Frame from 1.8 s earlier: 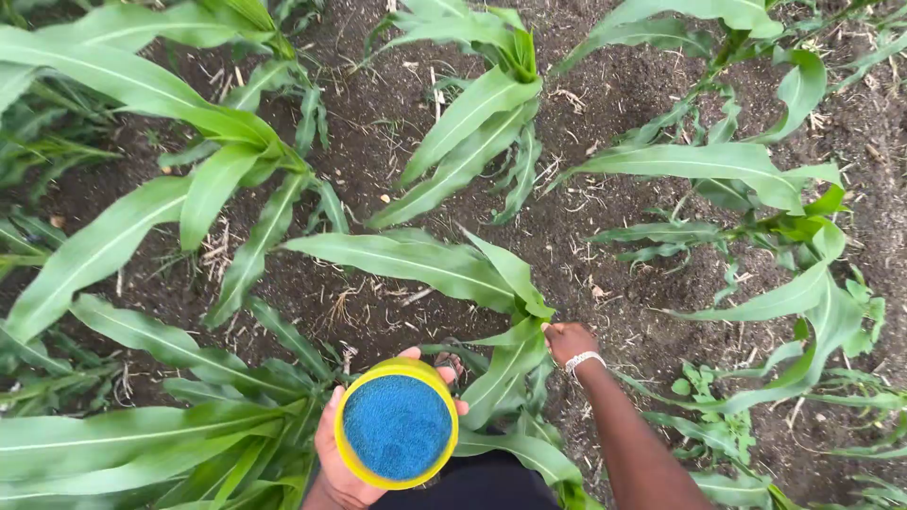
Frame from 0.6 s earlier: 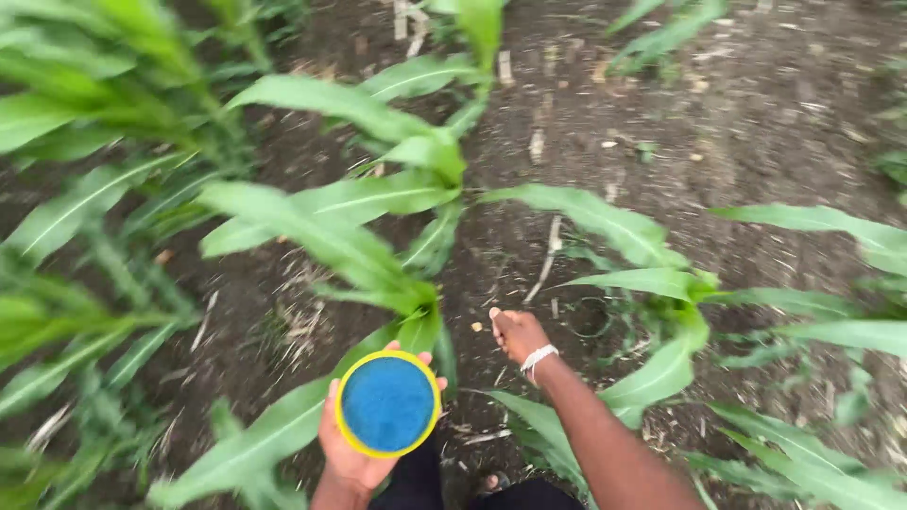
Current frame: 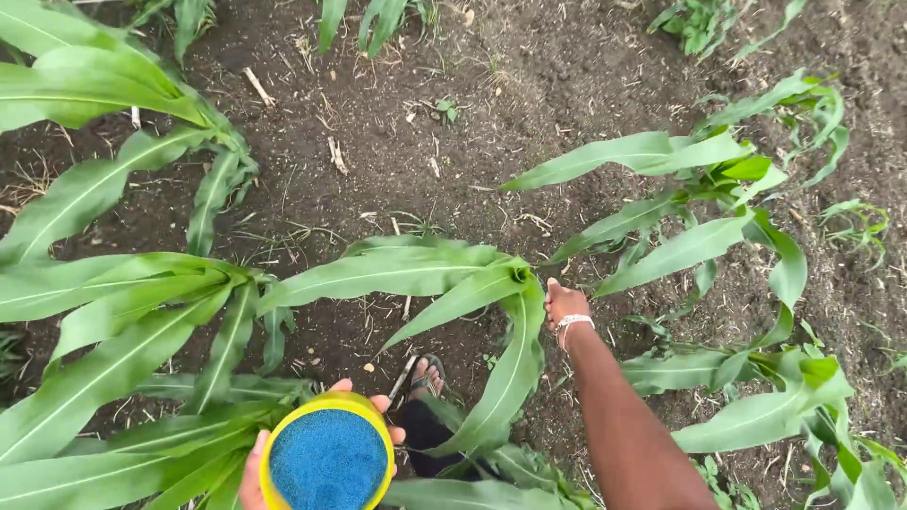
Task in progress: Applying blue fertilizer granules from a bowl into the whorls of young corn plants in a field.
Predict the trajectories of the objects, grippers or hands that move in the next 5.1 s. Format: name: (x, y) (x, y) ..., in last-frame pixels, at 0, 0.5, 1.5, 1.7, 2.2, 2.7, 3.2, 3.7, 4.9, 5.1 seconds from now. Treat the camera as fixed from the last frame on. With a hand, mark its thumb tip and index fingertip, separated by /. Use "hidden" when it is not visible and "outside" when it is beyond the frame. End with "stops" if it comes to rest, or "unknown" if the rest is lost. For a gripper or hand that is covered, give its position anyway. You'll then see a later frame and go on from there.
yellow bowl of blue fertilizer granules: (327, 456) (261, 461) (64, 201) (60, 201) outside outside outside outside outside outside
left hand: (257, 429)/(347, 383) (163, 475)/(248, 381) outside/(51, 149) outside/(48, 149) outside outside outside outside outside outside
right hand: (550, 281)/(549, 301) (299, 254)/(328, 277) (62, 212)/(81, 206) (15, 201)/(58, 193) (9, 3)/(29, 29) (89, 15)/(112, 32) (136, 41)/(161, 61) outside outside outside

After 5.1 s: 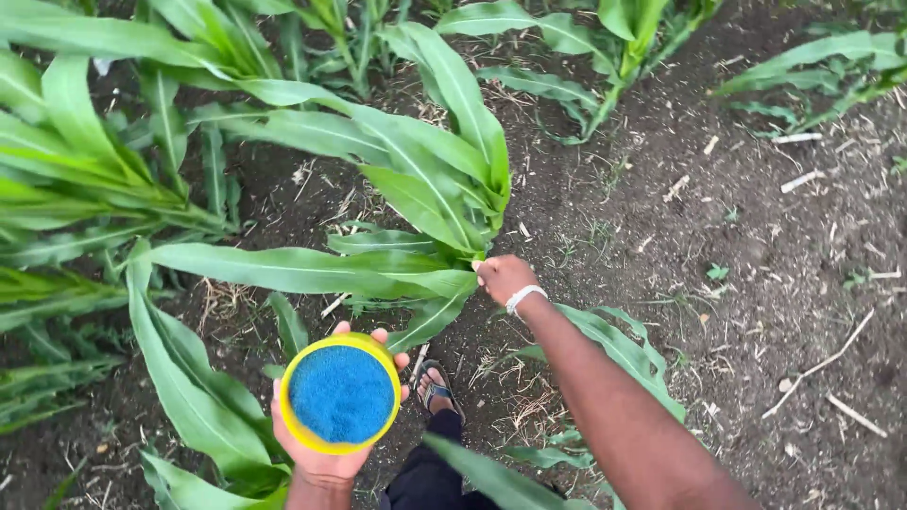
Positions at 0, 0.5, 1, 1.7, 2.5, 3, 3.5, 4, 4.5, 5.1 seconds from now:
yellow bowl of blue fertilizer granules: (340, 394) (401, 360) (546, 229) outside outside outside outside outside outside outside
left hand: (271, 385)/(348, 327) (338, 342)/(402, 297) (496, 209)/(549, 191) outside outside outside outside outside outside outside
right hand: (474, 266)/(483, 287) (529, 188)/(531, 210) (630, 132)/(633, 157) outside/(666, 10) (649, 29)/(667, 43) outside outside outside outside outside

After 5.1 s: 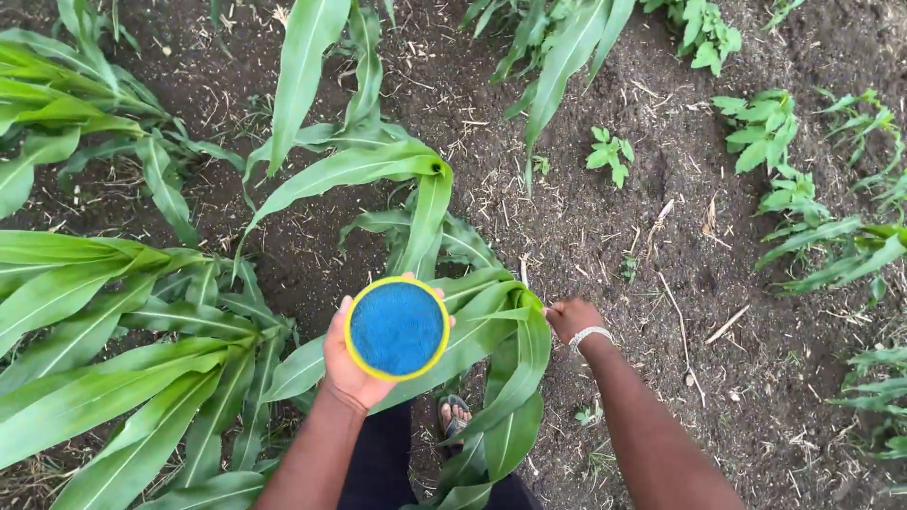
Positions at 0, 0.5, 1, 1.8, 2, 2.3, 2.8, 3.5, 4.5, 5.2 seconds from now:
yellow bowl of blue fertilizer granules: (397, 329) (334, 331) (246, 351) outside outside outside outside (33, 506) outside outside
left hand: (343, 296)/(412, 276) (271, 304)/(346, 274) (178, 351)/(258, 296) outside outside outside outside outside outside outside
right hand: (545, 309)/(553, 322) (534, 254)/(534, 272) (477, 188)/(480, 185) (196, 386)/(223, 377) (193, 449)/(211, 430) (200, 362)/(215, 341) (235, 345)/(256, 332) (135, 231)/(166, 230) outside/(409, 7) (82, 70)/(129, 85)

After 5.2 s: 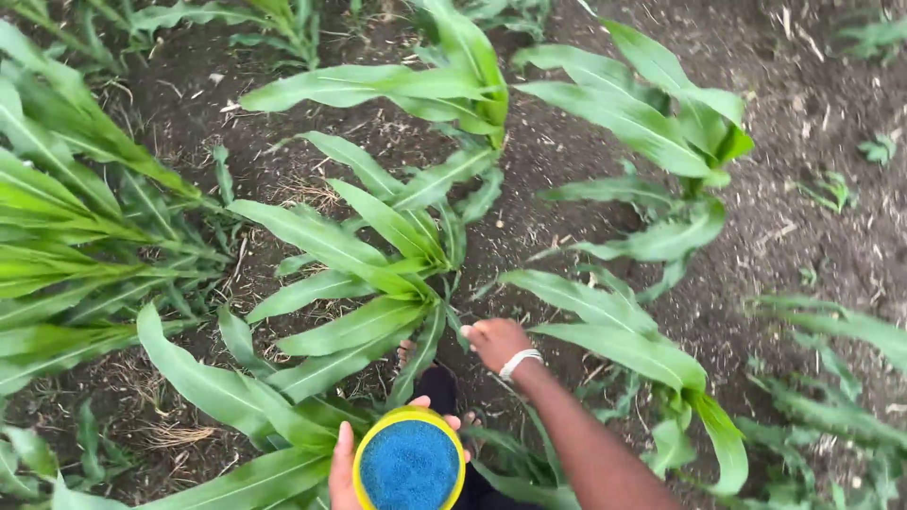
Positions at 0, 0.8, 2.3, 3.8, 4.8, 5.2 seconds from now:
yellow bowl of blue fertilizer granules: (408, 463) (365, 352) (505, 94) outside outside outside
left hand: (343, 420)/(426, 402) (308, 328)/(377, 300) (435, 87)/(498, 52) outside outside outside
right hand: (465, 329)/(478, 346) (454, 257)/(471, 279) (506, 116)/(523, 137) outside outside outside

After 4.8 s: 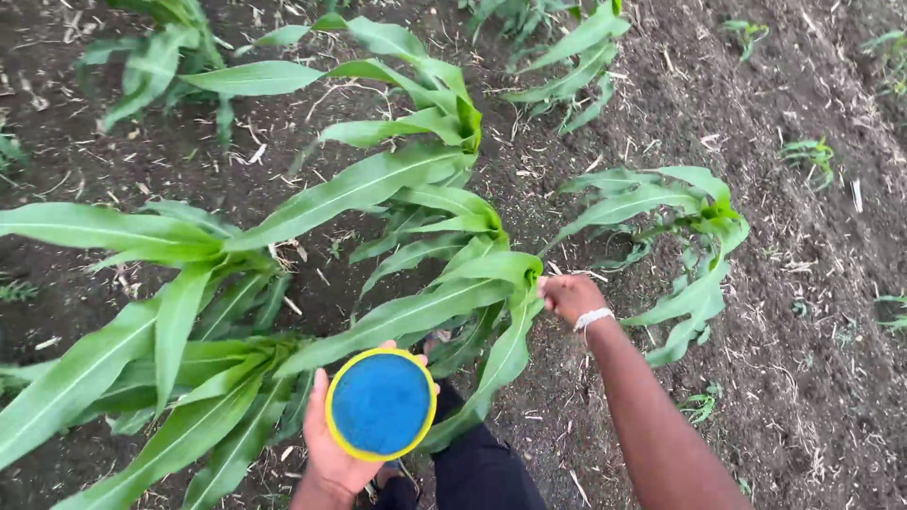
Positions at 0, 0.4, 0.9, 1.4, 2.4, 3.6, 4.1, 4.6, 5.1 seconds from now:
yellow bowl of blue fertilizer granules: (380, 404) (394, 257) (367, 199) (320, 263) (66, 472) (110, 131) outside outside outside
left hand: (319, 365)/(394, 342) (335, 222)/(406, 210) (299, 171)/(365, 156) (243, 261)/(311, 216) outside/(38, 413) (21, 121)/(97, 84) outside outside outside
right hand: (541, 284)/(540, 300) (539, 275)/(545, 281) (497, 188)/(501, 207) (484, 135)/(497, 147) (235, 248)/(268, 254) (225, 70)/(250, 98) outside outside (164, 2)/(189, 4)

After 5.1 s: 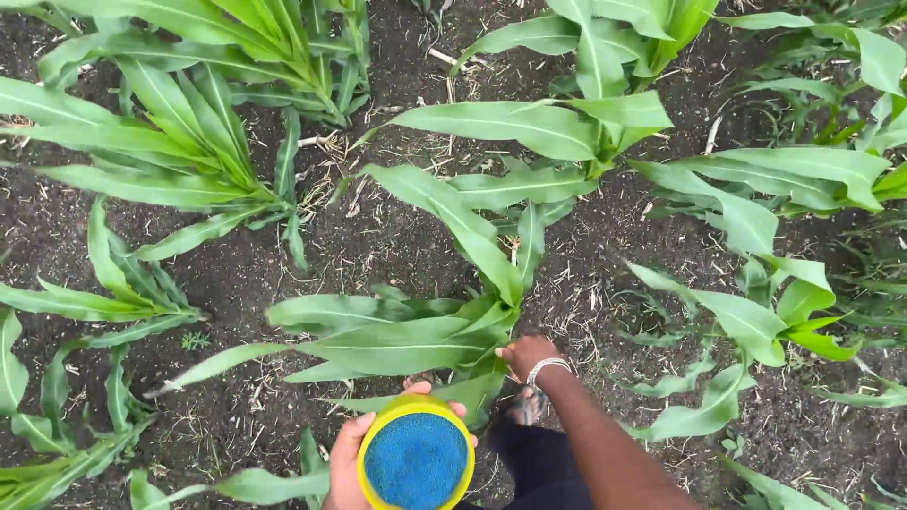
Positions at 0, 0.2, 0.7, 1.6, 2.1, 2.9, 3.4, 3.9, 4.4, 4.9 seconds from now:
yellow bowl of blue fertilizer granules: (415, 456) (436, 443) (563, 376) (645, 359) (426, 496) (443, 504) (499, 443) (666, 304) (629, 229) (612, 132)
left hand: (369, 412)/(430, 389) (387, 402)/(446, 376) (530, 339)/(577, 327) (595, 307)/(644, 294) (361, 472)/(418, 415) (382, 471)/(435, 421) (441, 411)/(497, 372) (616, 270)/(673, 243) (571, 195)/(608, 162) (559, 112)/(598, 86)
right hand: (500, 352)/(517, 357) (517, 303)/(521, 329) (627, 304)/(628, 331) (732, 301)/(723, 319) (457, 407)/(484, 415) (510, 369)/(533, 391) (561, 338)/(579, 367) (759, 235)/(761, 271) (627, 82)/(628, 114) (634, 153)/(643, 161)

